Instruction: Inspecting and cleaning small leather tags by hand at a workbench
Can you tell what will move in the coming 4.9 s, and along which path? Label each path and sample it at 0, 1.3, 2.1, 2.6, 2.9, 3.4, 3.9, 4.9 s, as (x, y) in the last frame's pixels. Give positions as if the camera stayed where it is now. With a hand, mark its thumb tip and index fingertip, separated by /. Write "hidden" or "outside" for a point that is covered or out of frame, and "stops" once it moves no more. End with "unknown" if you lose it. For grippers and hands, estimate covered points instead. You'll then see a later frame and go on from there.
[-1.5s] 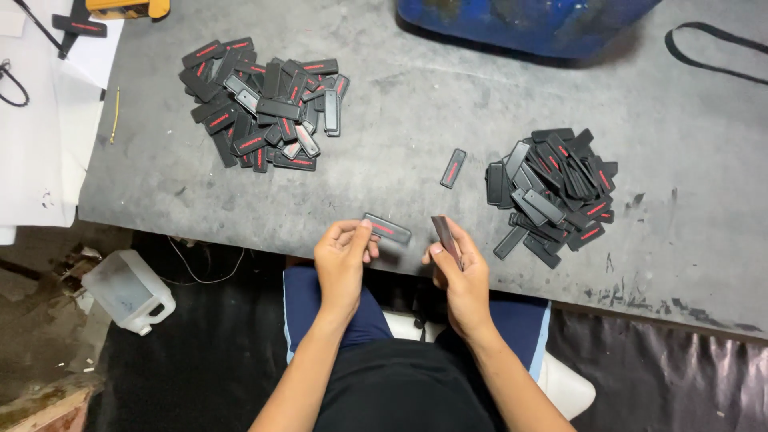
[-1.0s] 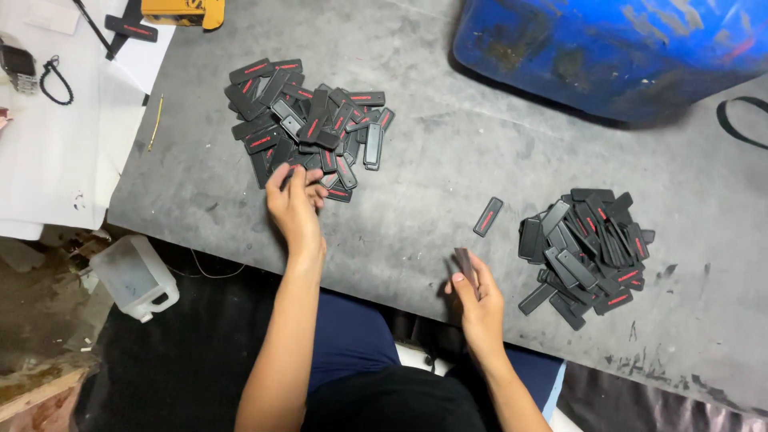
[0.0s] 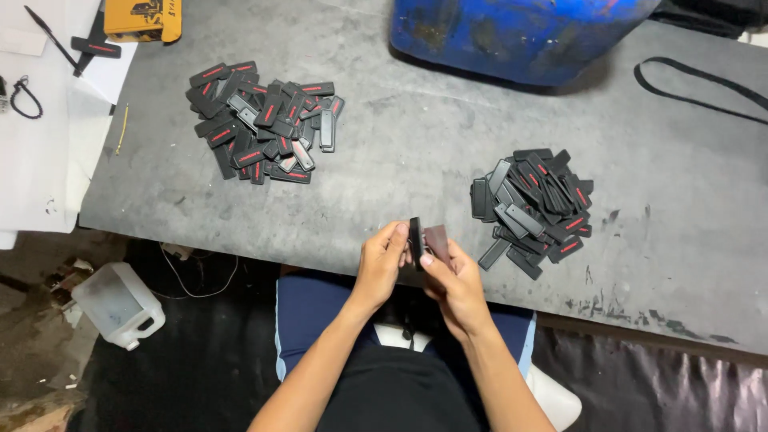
black leather tag with red lettering: (415, 241) (410, 294) (413, 280) (410, 294) (412, 299) (411, 300) (416, 288) (412, 287)
folded brown sandpaper strip: (437, 242) (418, 285) (411, 306) (432, 274) (429, 280) (425, 276) (415, 304) (409, 295)
left hand: (402, 226)/(420, 230) (420, 257)/(426, 279) (419, 250)/(423, 272) (422, 256)/(434, 277) (425, 259)/(433, 281) (425, 257)/(427, 283) stops
right hand: (420, 255)/(420, 244) (434, 308)/(416, 283) (418, 332)/(398, 307) (438, 293)/(431, 267) (438, 314)/(424, 286) (442, 302)/(427, 275) (431, 315)/(410, 303) (430, 320)/(406, 295)

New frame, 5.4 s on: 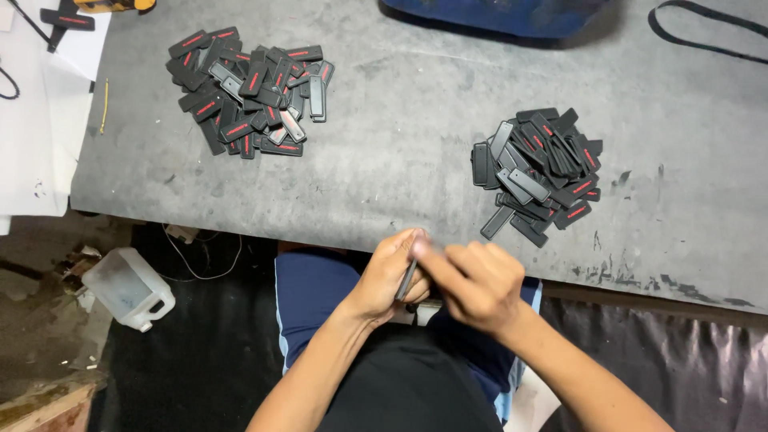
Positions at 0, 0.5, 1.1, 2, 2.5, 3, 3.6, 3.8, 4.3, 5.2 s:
black leather tag with red lettering: (407, 275) (405, 268) (412, 265) (418, 275) (405, 259) (414, 258) (426, 260) (434, 263) (419, 248) (409, 248)
folded brown sandpaper strip: (420, 248) (470, 213) (440, 238) (479, 222) (446, 260) (448, 278) (446, 270) (449, 266) (434, 260) (424, 260)
left hand: (419, 229)/(420, 259) (412, 228)/(416, 255) (422, 222)/(430, 252) (423, 235)/(432, 263) (398, 221)/(410, 249) (409, 241)/(411, 246) (433, 259)/(437, 263) (439, 263)/(444, 269) (423, 247)/(428, 256) (413, 248)/(420, 256)
right hand: (438, 275)/(418, 249) (462, 222)/(457, 185) (403, 283)/(437, 202) (450, 236)/(485, 184) (411, 291)/(454, 225) (449, 292)/(448, 261) (458, 287)/(451, 257) (460, 282)/(452, 252) (447, 277)/(439, 250) (441, 279)/(428, 253)

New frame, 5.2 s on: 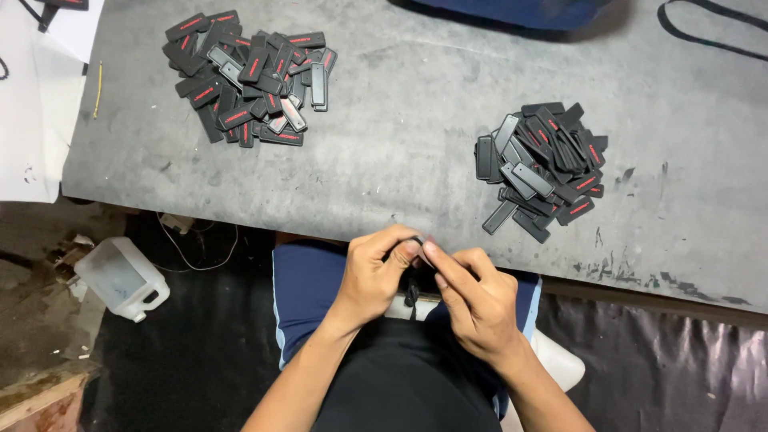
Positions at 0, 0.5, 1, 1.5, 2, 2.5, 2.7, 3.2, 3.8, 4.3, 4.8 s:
black leather tag with red lettering: (413, 242) (414, 247) (415, 247) (414, 243) (406, 253) (435, 280) (427, 278) (420, 251) (403, 229) (417, 245) (408, 269)
folded brown sandpaper strip: (427, 254) (429, 254) (429, 258) (426, 252) (463, 258) (455, 218) (477, 222) (481, 267) (412, 264) (440, 269) (424, 245)
left hand: (417, 242)/(423, 251) (419, 243)/(427, 250) (421, 246)/(426, 253) (418, 242)/(424, 251) (401, 240)/(410, 256) (441, 273)/(444, 288) (435, 270)/(442, 285) (432, 262)/(420, 255) (400, 220)/(419, 225) (407, 218)/(418, 235) (421, 229)/(430, 248)
right hand: (444, 274)/(432, 247) (447, 273)/(433, 245) (446, 276)/(434, 247) (441, 274)/(431, 245) (443, 272)/(455, 219) (452, 242)/(451, 194) (469, 250)/(471, 199) (454, 265)/(486, 222) (425, 284)/(422, 254) (423, 273)/(450, 228) (433, 261)/(427, 238)

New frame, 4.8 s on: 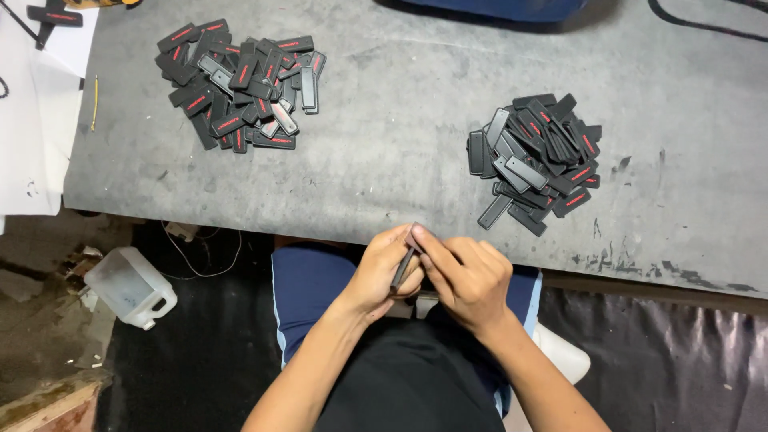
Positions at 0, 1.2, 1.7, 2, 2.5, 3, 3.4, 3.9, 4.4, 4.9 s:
folded brown sandpaper strip: (415, 241) (410, 242) (410, 244) (412, 241) (411, 240) (398, 257) (389, 284) (401, 263) (403, 262) (464, 210)
right hand: (425, 257)/(417, 234) (420, 269)/(411, 241) (422, 263)/(414, 239) (423, 267)/(415, 240) (424, 258)/(415, 232) (417, 283)/(398, 252) (409, 318)/(390, 286) (417, 291)/(397, 261) (419, 287)/(401, 261) (441, 217)/(448, 169)

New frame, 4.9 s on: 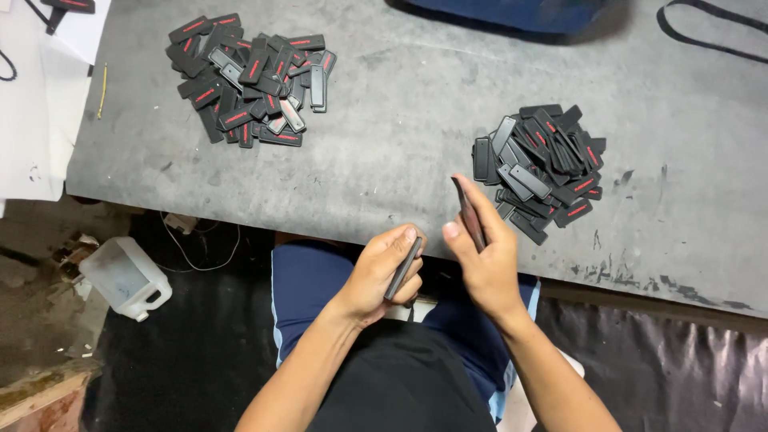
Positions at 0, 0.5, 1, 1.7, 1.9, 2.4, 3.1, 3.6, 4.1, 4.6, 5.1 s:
black leather tag with red lettering: (403, 268) (402, 256) (398, 271) (413, 251) (412, 257) (420, 261) (411, 253) (412, 251) (409, 247) (403, 247) (407, 255)
folded brown sandpaper strip: (469, 215) (427, 237) (443, 214) (429, 261) (425, 256) (431, 256) (427, 262) (428, 263) (424, 260) (419, 265) (425, 258)
left hand: (413, 230)/(418, 254) (407, 222)/(415, 245) (404, 226)/(413, 250) (415, 252)/(422, 257) (419, 257)/(426, 254) (430, 259)/(435, 265) (414, 251)/(418, 257) (415, 248)/(419, 257) (411, 245)/(414, 256) (399, 238)/(406, 248) (409, 257)/(421, 265)
right hand: (446, 220)/(455, 173) (373, 292)/(419, 195) (412, 234)/(445, 181) (442, 283)/(436, 258) (441, 275)/(429, 251) (447, 276)/(433, 250) (445, 279)/(428, 253) (445, 280)/(432, 254) (442, 279)/(427, 254) (444, 284)/(423, 262) (433, 287)/(420, 261)

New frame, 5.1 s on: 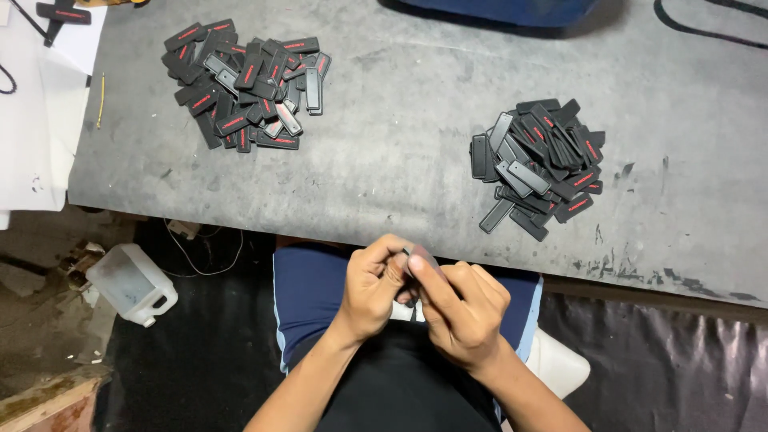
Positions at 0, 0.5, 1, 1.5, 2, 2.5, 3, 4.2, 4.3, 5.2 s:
black leather tag with red lettering: (404, 256) (404, 268) (424, 281) (408, 267) (408, 274) (407, 273) (408, 273) (408, 280) (408, 279) (414, 278)
folded brown sandpaper strip: (421, 258) (455, 233) (440, 211) (444, 272) (433, 268) (431, 266) (474, 256) (441, 255) (442, 254) (456, 243)
left hand: (406, 257)/(418, 265) (397, 246)/(412, 262) (427, 272)/(437, 285) (419, 266)/(423, 266) (425, 272)/(422, 275) (424, 270)/(424, 273) (417, 270)/(419, 273) (406, 282)/(420, 284) (406, 281)/(419, 285) (431, 276)/(429, 277)
right hand: (430, 287)/(417, 261) (465, 250)/(450, 215) (441, 235)/(435, 189) (459, 297)/(446, 267) (449, 287)/(428, 270) (443, 285)/(425, 266) (462, 275)/(464, 221) (427, 284)/(431, 213) (424, 283)/(431, 212) (430, 274)/(446, 205)

